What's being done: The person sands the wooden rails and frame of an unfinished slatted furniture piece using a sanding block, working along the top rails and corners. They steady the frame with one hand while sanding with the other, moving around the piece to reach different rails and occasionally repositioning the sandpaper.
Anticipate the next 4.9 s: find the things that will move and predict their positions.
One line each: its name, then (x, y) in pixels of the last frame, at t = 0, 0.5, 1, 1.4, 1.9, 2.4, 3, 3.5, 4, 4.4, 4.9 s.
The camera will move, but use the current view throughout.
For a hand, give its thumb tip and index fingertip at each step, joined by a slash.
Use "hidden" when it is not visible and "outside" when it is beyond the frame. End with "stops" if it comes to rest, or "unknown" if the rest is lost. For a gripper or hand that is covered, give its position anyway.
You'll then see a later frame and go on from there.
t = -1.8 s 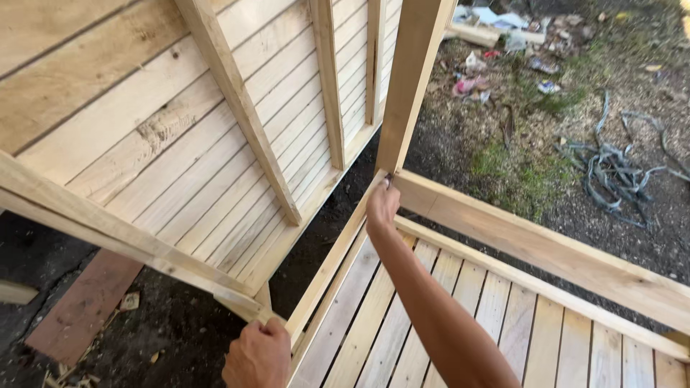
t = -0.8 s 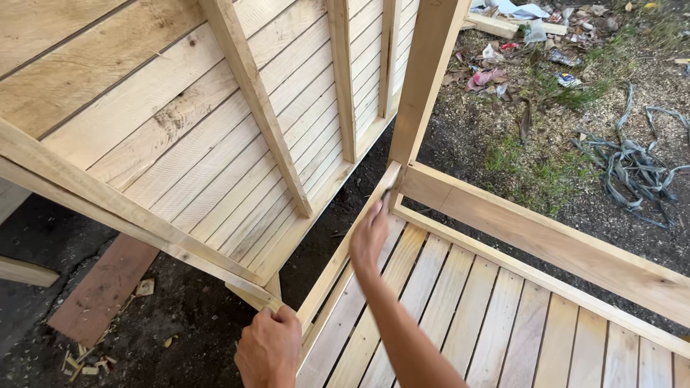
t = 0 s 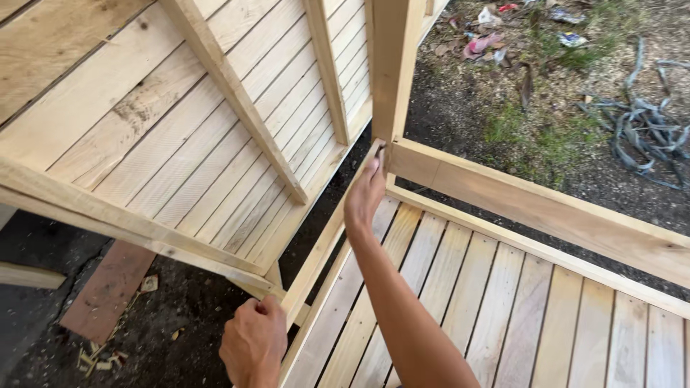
folded black sandpaper pad: (379, 154) (369, 189) (338, 254) (321, 284) (305, 295) (282, 325) (272, 335) (261, 366) (259, 381) (275, 347) (255, 379)
left hand: (265, 301)/(267, 321) (263, 302)/(271, 328) (264, 296)/(269, 318) (255, 335)/(262, 331) outside outside (251, 343)/(276, 332) (248, 383)/(252, 370) outside/(254, 373) (270, 349)/(270, 341) (248, 387)/(249, 364)
right hand: (373, 162)/(367, 170) (364, 196)/(351, 207) (332, 256)/(324, 256) (314, 294)/(326, 272) (290, 319)/(307, 291) (285, 320)/(284, 337) (255, 245)/(285, 255) (262, 252)/(302, 261) (261, 251)/(291, 252) (264, 252)/(290, 250) (269, 250)/(293, 250)

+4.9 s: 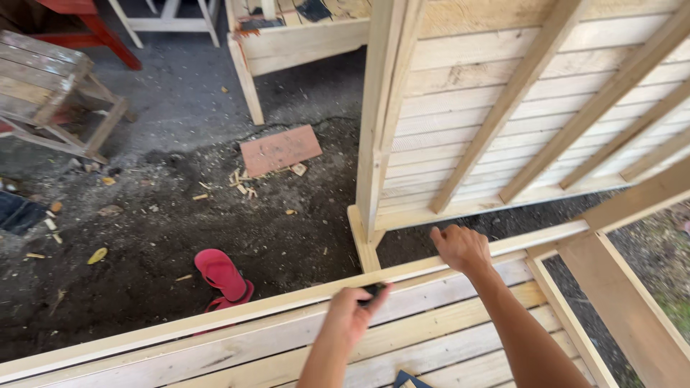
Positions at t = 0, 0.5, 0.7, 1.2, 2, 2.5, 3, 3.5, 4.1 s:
folded black sandpaper pad: (371, 293) (366, 297) (370, 298) (327, 305) (348, 297) (359, 294) (321, 304) (259, 314) (215, 333)
left hand: (366, 293)/(373, 282) (364, 295)/(374, 288) (363, 284)/(371, 288) (324, 299)/(335, 294) (342, 286)/(358, 286) (358, 286)/(366, 282) (317, 296)/(323, 291) (246, 309)/(259, 306) (212, 329)/(222, 323)
right hand: (434, 230)/(442, 244) (435, 229)/(444, 247) (437, 228)/(443, 243) (437, 230)/(442, 240) (435, 229)/(444, 242) (397, 239)/(412, 264) (339, 261)/(360, 276) (262, 295)/(259, 284) (262, 287)/(288, 303)

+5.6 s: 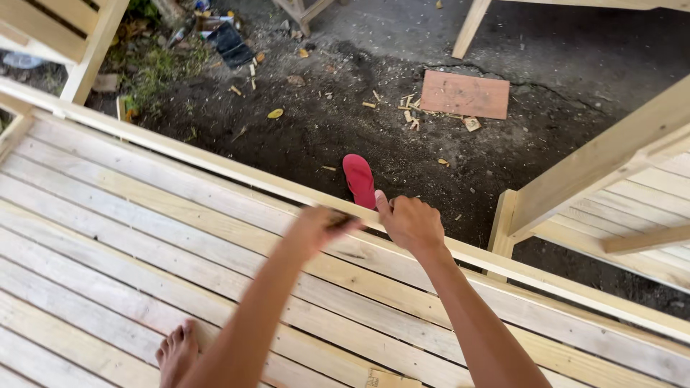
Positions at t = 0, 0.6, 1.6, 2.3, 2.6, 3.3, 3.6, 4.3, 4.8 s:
folded black sandpaper pad: (341, 222) (320, 214) (355, 229) (313, 209) (341, 224) (277, 199) (288, 208) (253, 188) (224, 170)
left hand: (336, 210)/(348, 213) (327, 208)/(331, 212) (365, 230)/(363, 236) (306, 203)/(311, 209) (339, 216)/(343, 217) (271, 190)/(279, 198) (283, 200)/(293, 201) (244, 176)/(254, 184) (216, 157)/(223, 167)
right hand: (378, 195)/(391, 225) (379, 195)/(392, 229) (379, 197)/(391, 227) (379, 199)/(391, 230) (382, 197)/(396, 230) (391, 206)/(419, 217) (396, 207)/(425, 215) (304, 172)/(343, 201) (323, 169)/(359, 198)

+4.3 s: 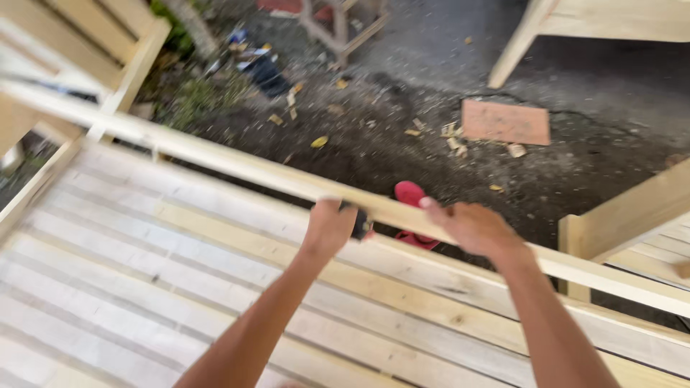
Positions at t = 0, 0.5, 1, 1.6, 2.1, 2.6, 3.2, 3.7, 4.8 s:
folded black sandpaper pad: (357, 221) (324, 202) (286, 190) (284, 182) (254, 164) (215, 156) (192, 155) (149, 143) (190, 159)
left hand: (348, 209)/(356, 216) (316, 189)/(321, 199) (286, 183)/(285, 191) (280, 181)/(279, 186) (252, 174)/(251, 172) (213, 160)/(216, 154) (190, 152)/(199, 159) (145, 138)/(152, 145) (186, 155)/(185, 156)
right hand: (427, 202)/(457, 233) (435, 199)/(466, 229) (428, 187)/(453, 215) (364, 169)/(389, 208) (293, 152)/(330, 188) (293, 154)/(332, 183) (292, 157)/(331, 194) (223, 152)/(261, 150) (248, 175)/(262, 169)

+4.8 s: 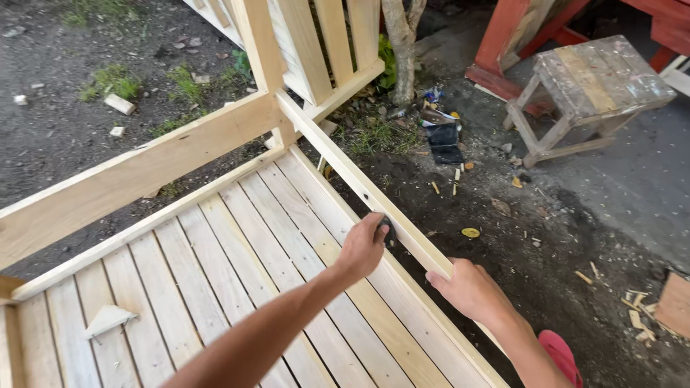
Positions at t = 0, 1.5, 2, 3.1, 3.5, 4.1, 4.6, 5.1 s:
folded black sandpaper pad: (385, 230) (364, 190) (341, 174) (306, 134) (305, 136) (303, 137) (294, 139) (305, 153)
left hand: (384, 225)/(382, 224) (361, 187)/(364, 195) (340, 166)/(344, 172) (299, 119)/(305, 133) (300, 121)/(304, 136) (290, 125)/(298, 126) (281, 128)/(284, 125) (299, 141)/(305, 136)
right hand: (433, 277)/(442, 271) (399, 228)/(415, 218) (377, 209)/(391, 193) (380, 218)/(398, 202) (386, 226)/(396, 210) (402, 233)/(412, 220) (398, 237)/(408, 220) (394, 234)/(404, 220)

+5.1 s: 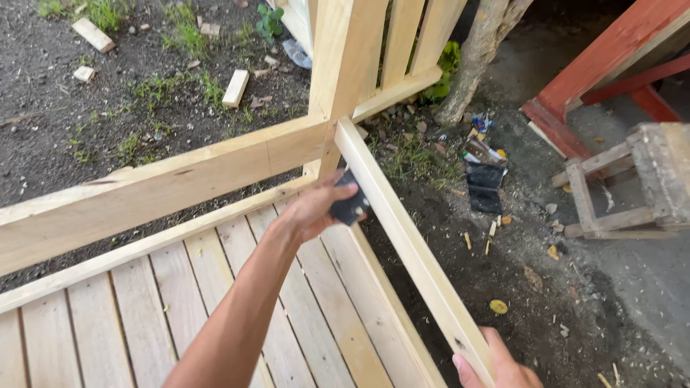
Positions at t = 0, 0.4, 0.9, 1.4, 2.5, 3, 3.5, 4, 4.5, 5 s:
folded black sandpaper pad: (349, 200) (358, 211) (362, 224) (338, 180) (352, 195) (337, 167) (335, 173) (338, 166) (341, 177) (341, 179)
left hand: (347, 185)/(353, 175) (358, 203)/(358, 188) (360, 215)/(365, 198) (339, 173)/(342, 157) (345, 168)/(354, 154) (325, 142)/(333, 136) (334, 146)/(344, 137) (327, 136)/(331, 132) (334, 158)/(337, 157) (347, 178)/(355, 175)
right hand: (454, 354)/(466, 330) (453, 348)/(466, 321) (453, 360)/(467, 332) (455, 361)/(467, 332) (453, 353)/(473, 325) (454, 355)/(474, 325) (457, 362)/(475, 330) (453, 351)/(476, 317) (446, 342)/(461, 317) (438, 332)/(447, 312)

